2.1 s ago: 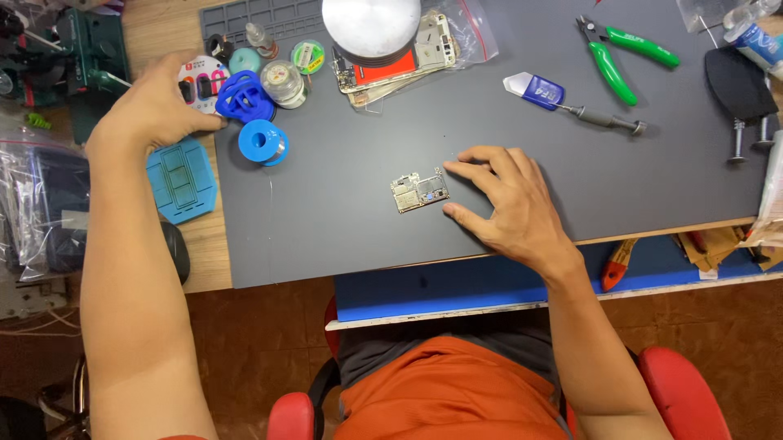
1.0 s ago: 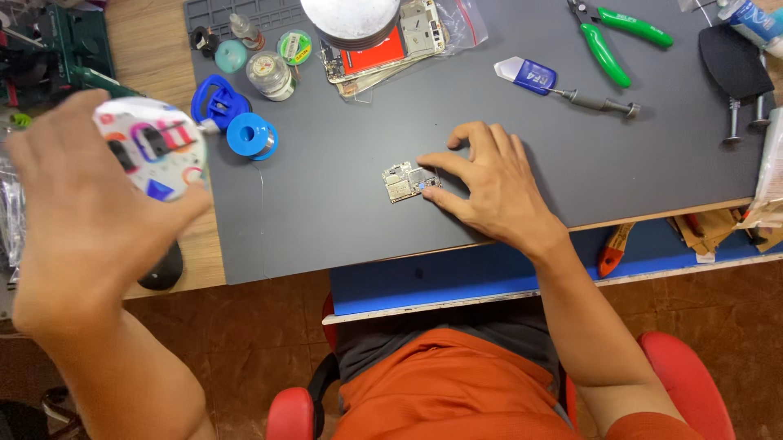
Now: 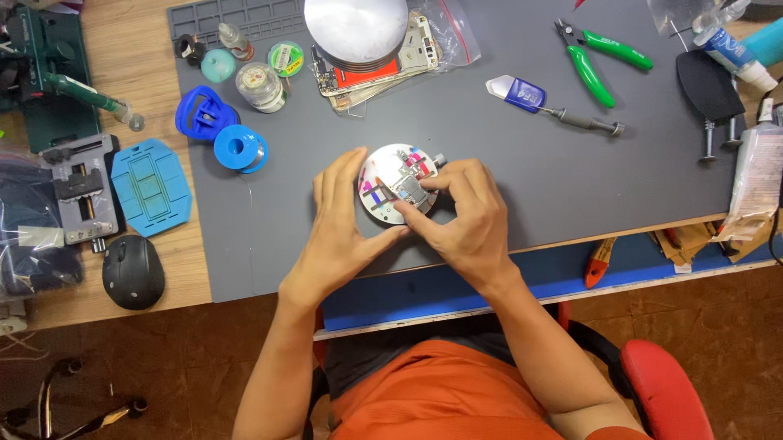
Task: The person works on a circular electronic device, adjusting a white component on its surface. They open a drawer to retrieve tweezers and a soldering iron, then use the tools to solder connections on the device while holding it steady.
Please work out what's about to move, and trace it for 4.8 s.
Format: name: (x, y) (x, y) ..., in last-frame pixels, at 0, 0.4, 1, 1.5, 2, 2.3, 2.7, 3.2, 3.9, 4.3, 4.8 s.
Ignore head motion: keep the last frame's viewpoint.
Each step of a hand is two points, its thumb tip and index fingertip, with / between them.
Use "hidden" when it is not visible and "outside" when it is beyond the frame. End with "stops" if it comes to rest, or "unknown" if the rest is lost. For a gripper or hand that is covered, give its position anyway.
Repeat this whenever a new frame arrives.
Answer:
small phone circuit board: (405, 185) (399, 178) (400, 179) (399, 178) (399, 179) (400, 180) (398, 180) (399, 179) (393, 179) stops
left hand: (408, 233)/(366, 153) (387, 221)/(377, 163) (423, 215)/(383, 147) (416, 201)/(382, 154) (414, 204)/(380, 154) (415, 203)/(396, 168) (412, 200)/(392, 168) (411, 201)/(393, 167) (407, 199)/(385, 163) (406, 199)/(389, 167) (404, 197)/(379, 155)
right hand: (399, 199)/(427, 187) (393, 204)/(426, 188) (444, 165)/(438, 159) (433, 183)/(431, 145) (435, 185)/(432, 152) (436, 185)/(433, 151) (439, 183)/(440, 149) (435, 186)/(437, 144) (437, 184)/(437, 154) (436, 184)/(437, 144) (440, 177)/(439, 148)

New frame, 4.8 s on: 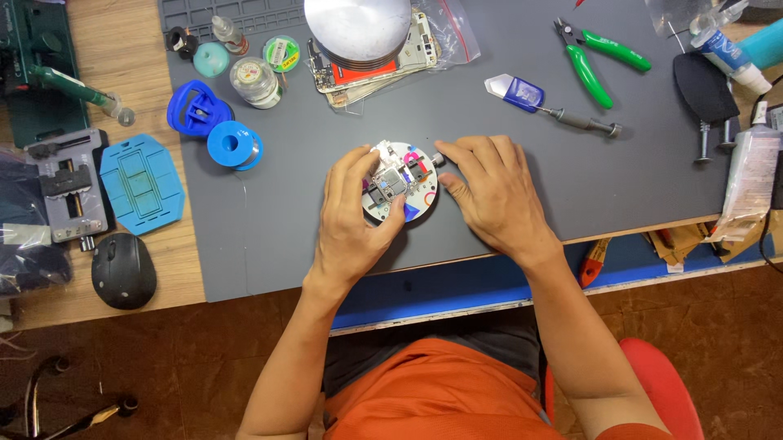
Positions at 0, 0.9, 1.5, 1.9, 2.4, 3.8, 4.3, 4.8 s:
small phone circuit board: (389, 175) (390, 174) (389, 174) (388, 174) (389, 174) (391, 176) (397, 193) (397, 193)
left hand: (402, 196)/(377, 154) (401, 196)/(380, 153) (402, 196)/(377, 150) (401, 201)/(374, 148) (398, 201)/(374, 147) (405, 206)/(372, 146) (397, 280)/(372, 208) (339, 180)/(331, 142)
right hand: (439, 176)/(438, 147) (448, 167)/(439, 151) (437, 156)/(434, 153) (439, 157)/(434, 153) (438, 155)/(433, 155) (436, 161)/(433, 156) (422, 216)/(426, 163) (355, 217)/(421, 143)

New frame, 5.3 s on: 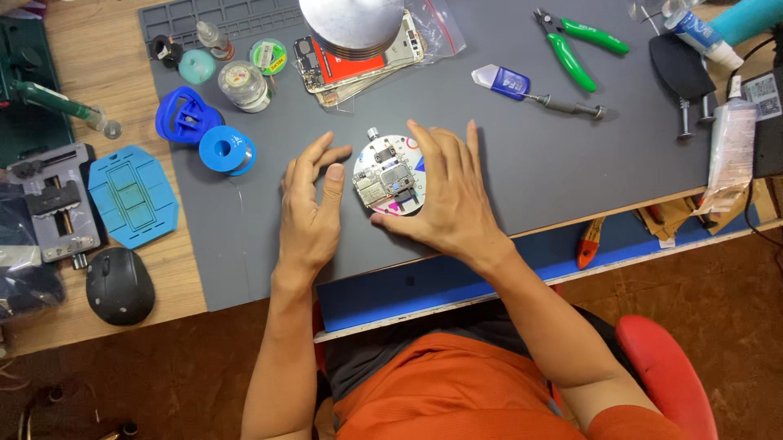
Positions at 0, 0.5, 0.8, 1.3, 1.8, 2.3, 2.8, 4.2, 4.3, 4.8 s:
round white circuit board holder: (391, 175) (387, 172) (395, 173) (395, 174) (397, 176) (398, 177) (405, 180) (408, 183) (406, 181) (401, 179)
left hand: (336, 168)/(331, 136) (342, 178)/(344, 136) (346, 194)/(354, 161) (350, 184)/(351, 174) (355, 188)/(354, 183) (356, 188)/(357, 184) (363, 194)/(365, 185) (372, 201)/(365, 195) (370, 199)/(363, 192) (362, 195)/(357, 187)
right hand: (375, 221)/(414, 125) (387, 221)/(399, 117) (419, 207)/(400, 123) (397, 226)/(402, 121) (407, 218)/(400, 129) (403, 222)/(403, 130) (410, 224)/(415, 133) (412, 231)/(410, 142) (414, 230)/(410, 142) (410, 229)/(401, 138)

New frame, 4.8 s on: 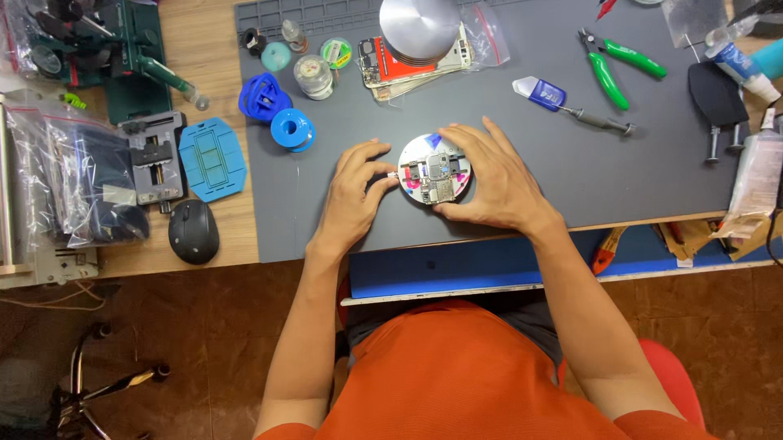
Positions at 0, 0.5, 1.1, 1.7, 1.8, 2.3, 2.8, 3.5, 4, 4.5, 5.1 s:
blue-lined desk drawer: (532, 260) (532, 260) (562, 268) (545, 287) (547, 297) (564, 305) (586, 309) (586, 309) (586, 309) (586, 309) (569, 285)
small square metal plate: hidden hidden hidden hidden hidden hidden hidden hidden (570, 255) (522, 193) (522, 193)
left hand: (399, 178)/(395, 171) (402, 176)/(400, 170) (406, 165)/(414, 150) (538, 201)/(554, 198) (531, 201)/(548, 202) (555, 244)/(568, 227) (554, 246)/(569, 232) (548, 242)/(561, 232) (556, 269)/(570, 256) (386, 186)/(394, 171) (396, 178)/(385, 151)
right hand: (436, 213)/(439, 132) (438, 210)/(445, 132) (661, 262)/(659, 272) (623, 330)/(638, 340) (627, 343)/(635, 356) (630, 361)/(638, 375) (755, 272)/(774, 268) (733, 252)/(744, 263) (592, 257)/(598, 249) (560, 340)/(562, 334) (567, 345)/(571, 350)

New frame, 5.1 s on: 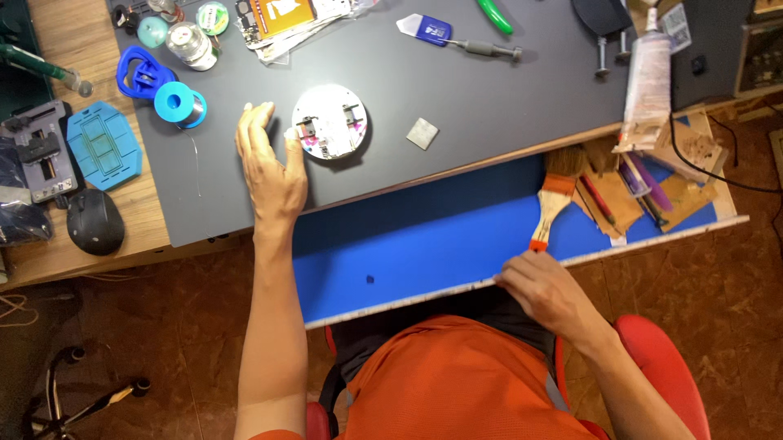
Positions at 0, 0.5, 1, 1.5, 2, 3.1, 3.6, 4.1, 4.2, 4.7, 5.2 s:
round white circuit board holder: (330, 121) (330, 121) (330, 121) (330, 121) (330, 119) (325, 115) (322, 114) (321, 111) (321, 110) (322, 113) (305, 112)
blue-lined desk drawer: (502, 226) (485, 184) (467, 195) stops
small square metal plate: (422, 133) (422, 133) (422, 127) (425, 127) (329, 120) (292, 87) (283, 79) (273, 69) (271, 67) (255, 55) (255, 55)
left hand: (290, 132)/(273, 106) (288, 129)/(278, 106) (294, 128)/(286, 107) (297, 129)/(288, 107) (336, 150)/(314, 115) (336, 145)/(308, 104) (336, 144)/(319, 111) (335, 142)/(315, 113) (334, 142)/(313, 112) (342, 159)/(289, 96) (263, 152)/(246, 127)
right hand: (498, 282)/(503, 286) (441, 159)/(443, 162) (425, 137)/(422, 110) (425, 139)/(435, 121) (348, 121)/(340, 118) (339, 128)/(325, 101) (339, 128)/(330, 104) (341, 130)/(333, 106) (340, 130)/(332, 106) (342, 121)/(342, 66) (349, 93)/(339, 57)

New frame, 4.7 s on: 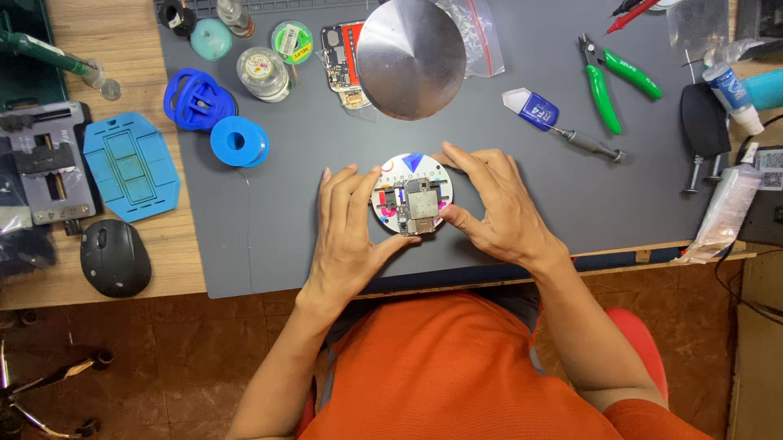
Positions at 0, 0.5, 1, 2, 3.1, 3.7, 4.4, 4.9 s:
round white circuit board holder: (411, 193) (397, 195) (415, 198) (423, 192) (406, 166) stops
small square metal plate: (423, 204) (423, 204) (423, 204) (423, 204) (410, 186) (414, 174) (431, 173) (433, 170)
left hand: (415, 235)/(377, 168) (336, 225)/(320, 192) (366, 229)/(339, 183) (401, 205)/(387, 168) (398, 200)/(381, 128) (387, 154)/(389, 138) (381, 150)/(392, 139) (380, 151)/(392, 145)
right hand: (437, 212)/(443, 146) (453, 188)/(447, 142) (463, 189)/(456, 150) (437, 225)/(453, 203) (414, 159)/(412, 137) (412, 159)/(410, 134) (429, 144)/(424, 133) (427, 142)/(423, 130)

